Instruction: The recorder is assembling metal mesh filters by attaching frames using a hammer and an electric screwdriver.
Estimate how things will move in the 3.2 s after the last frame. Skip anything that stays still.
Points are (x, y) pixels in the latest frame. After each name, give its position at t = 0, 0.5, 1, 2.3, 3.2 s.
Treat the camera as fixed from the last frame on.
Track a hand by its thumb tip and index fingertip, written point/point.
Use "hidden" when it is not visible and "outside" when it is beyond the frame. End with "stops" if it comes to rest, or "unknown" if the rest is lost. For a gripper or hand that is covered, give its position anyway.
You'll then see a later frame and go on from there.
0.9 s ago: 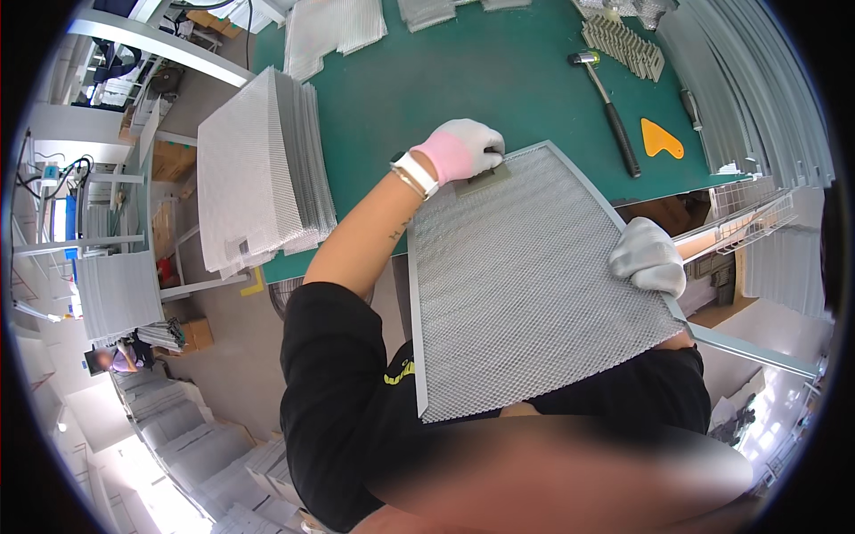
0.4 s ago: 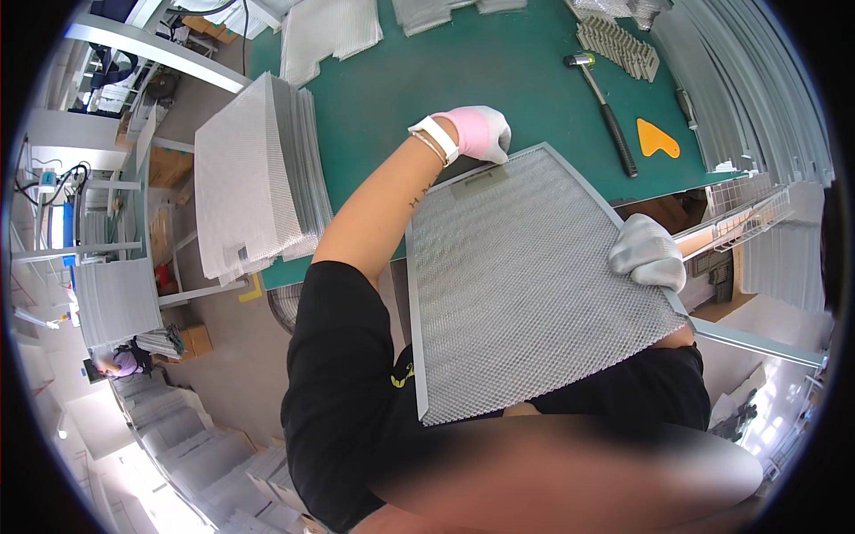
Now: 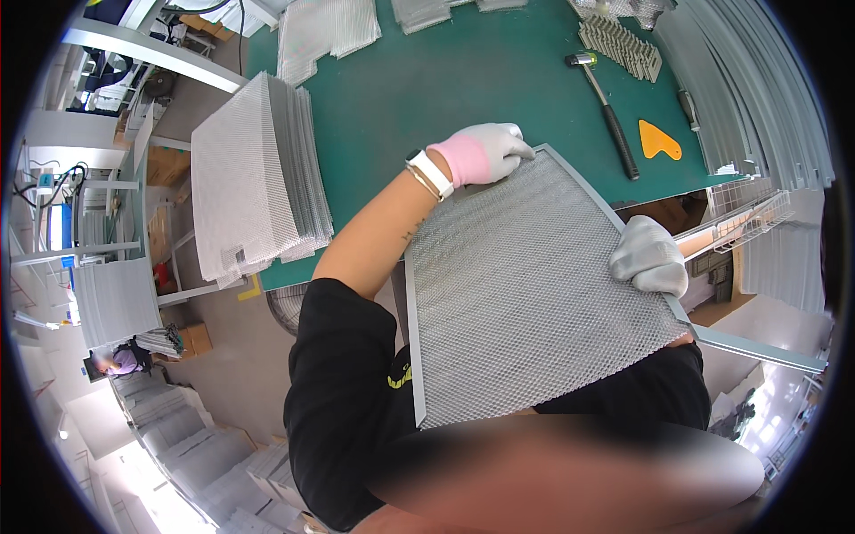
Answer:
framed metal mesh filter: (528, 291) (525, 292) (511, 218) (524, 235) (524, 287)
left hand: (514, 160)/(528, 159) (502, 162)/(508, 159) (407, 320)/(372, 289) (395, 318)/(370, 301) (503, 159)/(506, 157)
right hand: (652, 303)/(641, 281) (639, 294)/(639, 277) (564, 171)/(572, 148) (541, 151)/(541, 137) (645, 288)/(648, 288)

